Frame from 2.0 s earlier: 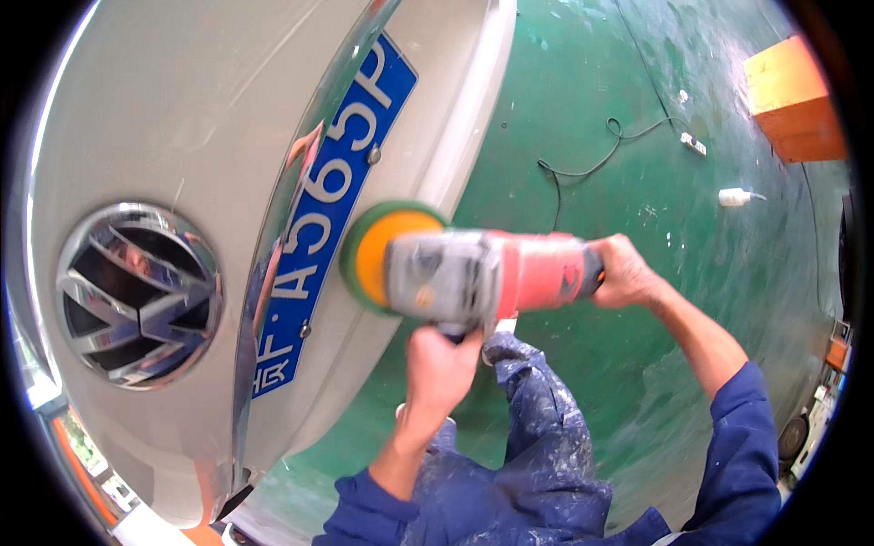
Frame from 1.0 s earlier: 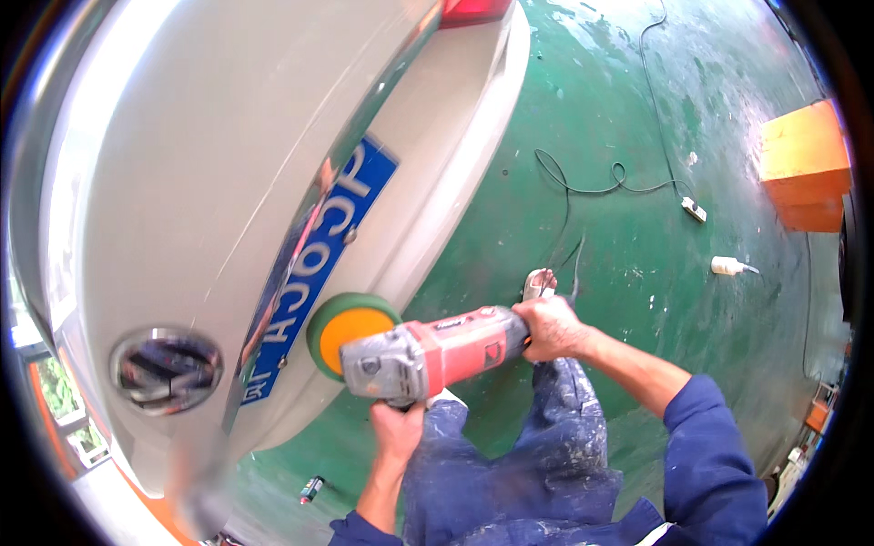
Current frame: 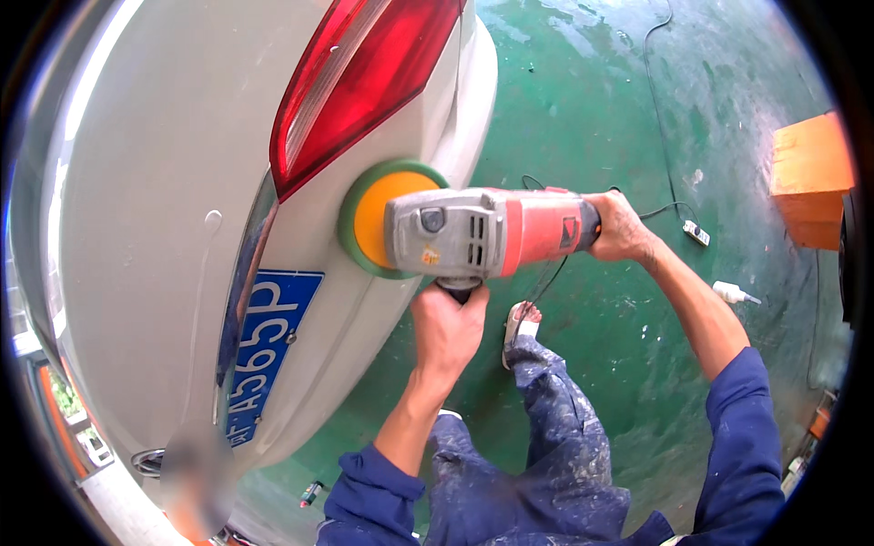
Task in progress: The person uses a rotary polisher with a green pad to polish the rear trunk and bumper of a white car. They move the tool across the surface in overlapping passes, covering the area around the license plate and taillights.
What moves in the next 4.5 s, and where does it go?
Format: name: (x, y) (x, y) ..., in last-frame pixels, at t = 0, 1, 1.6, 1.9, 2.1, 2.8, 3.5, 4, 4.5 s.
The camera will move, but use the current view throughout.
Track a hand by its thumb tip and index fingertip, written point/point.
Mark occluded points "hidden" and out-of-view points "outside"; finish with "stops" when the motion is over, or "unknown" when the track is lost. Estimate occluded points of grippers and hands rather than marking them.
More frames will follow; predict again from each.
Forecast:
red and gray rotary polisher with green pad: (475, 233) (493, 215) (441, 261) (449, 249) (426, 244) (466, 273) (487, 165) (422, 259) (514, 36)
left hand: (480, 287)/(472, 288) (498, 260)/(483, 266) (454, 300)/(442, 285) (464, 298)/(451, 284) (449, 283)/(437, 270) (476, 311)/(464, 318) (544, 214)/(528, 216) (480, 358)/(464, 330) (572, 46)/(562, 58)
right hand: (582, 240)/(563, 215) (584, 232)/(567, 204) (536, 236)/(529, 208) (544, 235)/(532, 209) (530, 211)/(518, 185) (553, 298)/(541, 275) (475, 280)/(466, 257) (492, 283)/(484, 263) (539, 183)/(532, 164)

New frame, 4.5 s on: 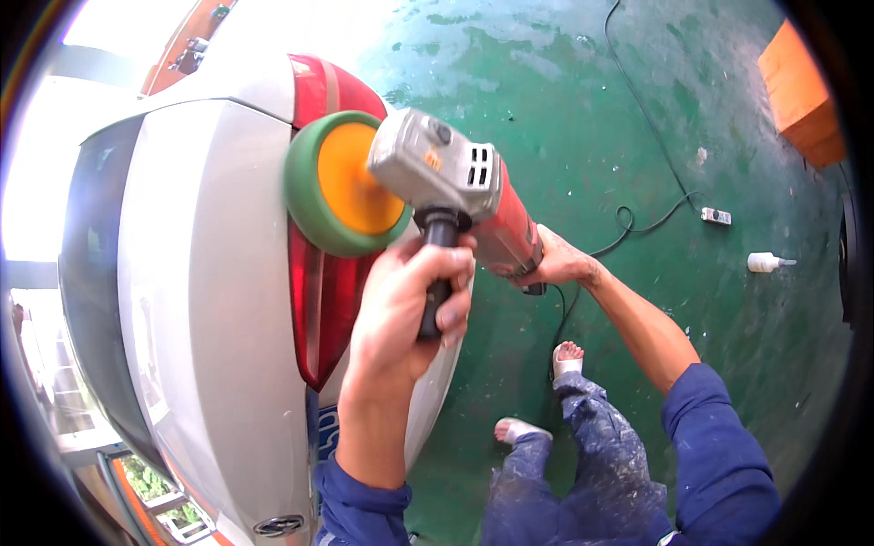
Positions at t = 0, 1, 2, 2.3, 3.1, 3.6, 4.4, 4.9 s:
red and gray rotary polisher with green pad: (444, 184) (456, 270) (461, 299) (435, 158) (481, 322) (417, 111) (444, 167) (336, 78)
left hand: (460, 253)/(466, 245) (519, 324)/(515, 309) (523, 323)/(517, 318) (480, 146)/(485, 153) (534, 345)/(532, 338) (419, 63)/(433, 63) (474, 92)/(486, 98) (322, 39)/(348, 30)
right hand: (516, 283)/(508, 265) (561, 256)/(548, 246) (539, 287)/(518, 278) (523, 227)/(505, 216) (546, 335)/(526, 327) (535, 170)/(510, 169) (555, 200)/(538, 201) (498, 96)/(486, 95)

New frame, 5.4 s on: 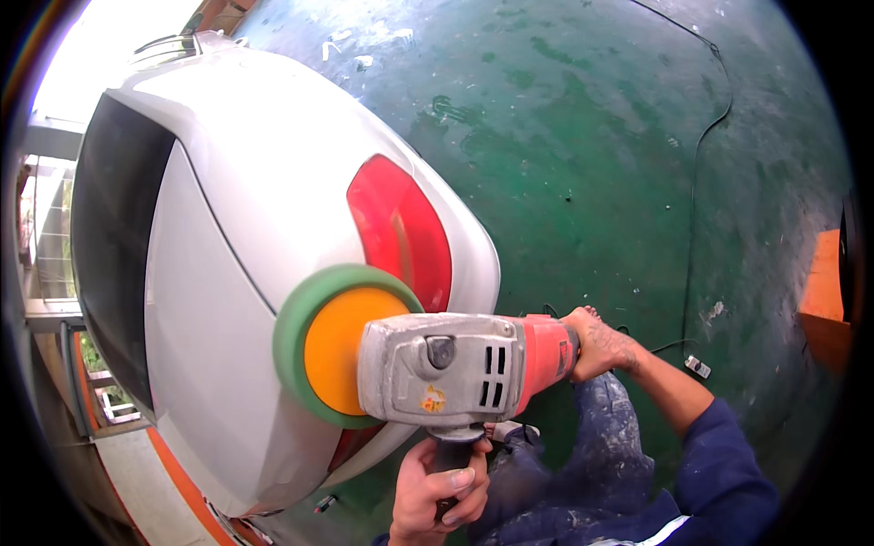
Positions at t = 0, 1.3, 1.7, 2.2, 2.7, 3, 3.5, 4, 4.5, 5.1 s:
red and gray rotary polisher with green pad: (451, 366) (506, 389) (388, 502) (388, 513) (456, 437) (473, 424) (350, 538) (427, 478) (395, 505) (405, 494)
left hand: (469, 474)/(488, 448) (464, 492)/(458, 461) (388, 515)/(370, 509) (378, 530)/(352, 514) (423, 506)/(404, 491) (434, 504)/(414, 496) outside/(329, 535) (395, 527)/(374, 518) (379, 535)/(359, 529) (367, 532)/(355, 528)
right hand: (565, 366)/(555, 353) (536, 407)/(537, 379) (443, 472)/(441, 457) (478, 499)/(487, 481) (528, 453)/(532, 424) (529, 449)/(529, 419) (448, 519)/(438, 507) (516, 498)/(519, 472) (476, 501)/(476, 478) (487, 510)/(488, 482)

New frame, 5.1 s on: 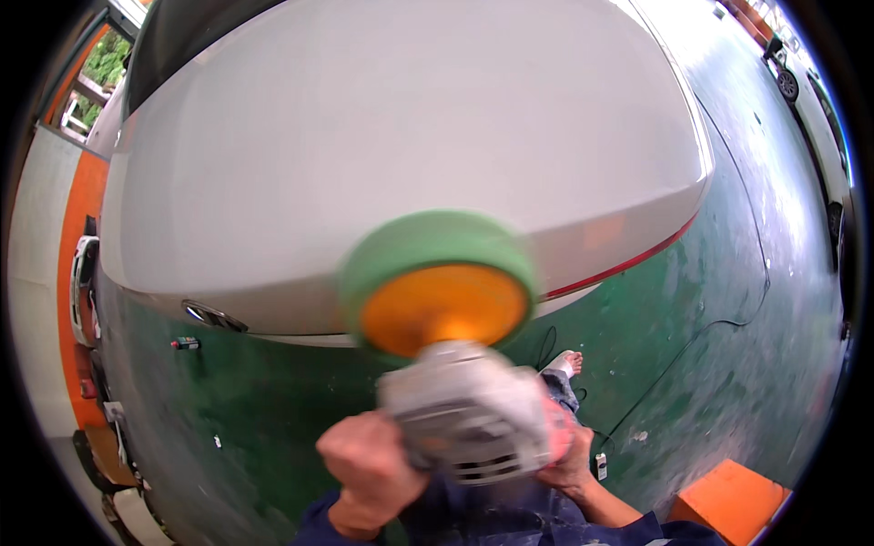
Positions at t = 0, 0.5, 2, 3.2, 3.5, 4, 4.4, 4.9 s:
red and gray rotary polisher with green pad: (467, 399) (423, 414) (517, 385) (439, 367) (300, 391) (351, 396) (429, 395) (341, 405)
left hand: (420, 431)/(407, 418) (393, 431)/(365, 422) (430, 417)/(425, 421) (358, 421)/(340, 412) (272, 396)/(266, 383) (304, 389)/(312, 375) (393, 404)/(385, 385) (273, 404)/(293, 385)
right hand: (512, 456)/(532, 425) (476, 426)/(497, 397) (478, 413)/(493, 381) (463, 433)/(475, 411) (390, 420)/(398, 405) (439, 418)/(449, 408) (486, 418)/(511, 401) (442, 415)/(454, 399)

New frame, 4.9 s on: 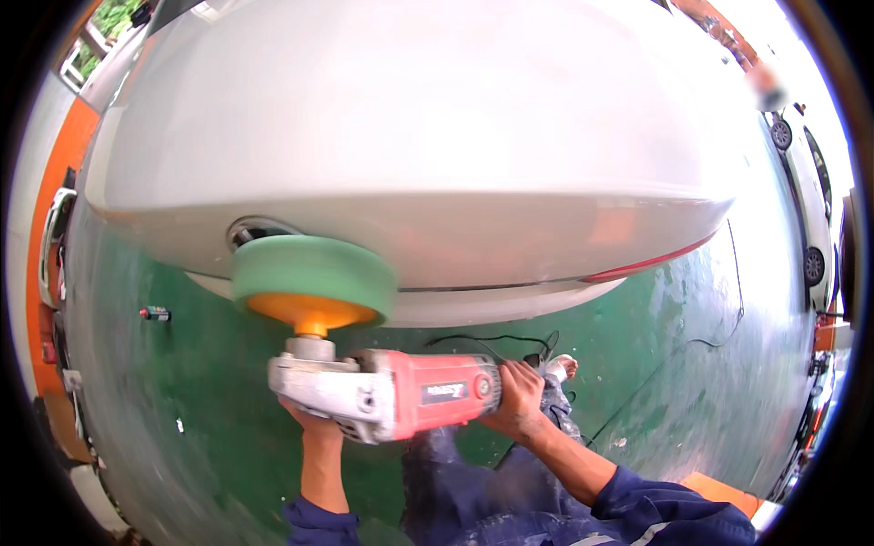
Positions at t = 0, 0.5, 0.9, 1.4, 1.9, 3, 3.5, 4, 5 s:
red and gray rotary polisher with green pad: (369, 386) (524, 384) (362, 362) (677, 295) (606, 288) (758, 271) (679, 249) (320, 230) (659, 118)
left hand: (284, 383)/(307, 362) (502, 408)/(491, 389) (356, 381)/(325, 354) (651, 328)/(647, 306) (513, 295)/(507, 292) (712, 210)/(707, 216) (561, 212)/(559, 204) (212, 252)/(203, 239) (550, 73)/(543, 74)
right hand: (478, 400)/(496, 381) (556, 409)/(580, 380) (502, 428)/(518, 409) (665, 399)/(668, 388) (647, 466)/(642, 438) (764, 388)/(722, 424) (657, 452)/(652, 430) (461, 494)/(500, 432) (706, 319)/(692, 309)

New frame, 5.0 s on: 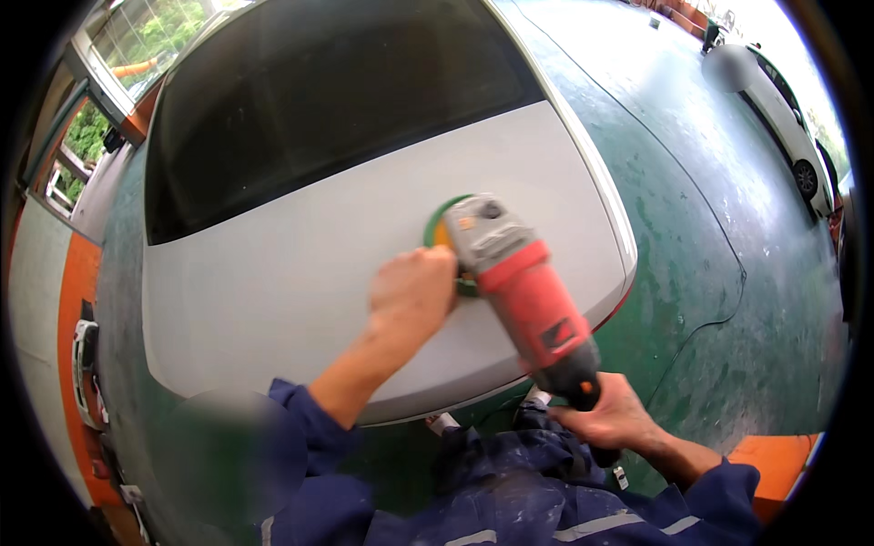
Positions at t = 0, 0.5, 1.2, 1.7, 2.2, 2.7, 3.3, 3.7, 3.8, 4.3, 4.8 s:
red and gray rotary polisher with green pad: (516, 284) (292, 306) (459, 168) (554, 148) (392, 216) (286, 271) (552, 130) (486, 173) (433, 192) (288, 295) (519, 146)
left hand: (436, 279)/(432, 280) (245, 305)/(243, 305) (393, 147)/(381, 152) (485, 115)/(477, 117) (330, 200)/(324, 201) (242, 262)/(241, 265) (486, 100)/(477, 100) (415, 144)/(406, 146) (364, 173)/(357, 176) (241, 292)/(237, 295) (452, 119)/(440, 119)
right hand: (554, 416)/(562, 401) (356, 415)/(377, 396) (518, 247)/(515, 263) (594, 207)/(590, 230) (437, 322)/(445, 333) (340, 362)/(355, 367) (587, 178)/(582, 209) (511, 255)/(509, 277) (460, 294)/(464, 308) (343, 399)/(360, 397) (569, 208)/(561, 234)

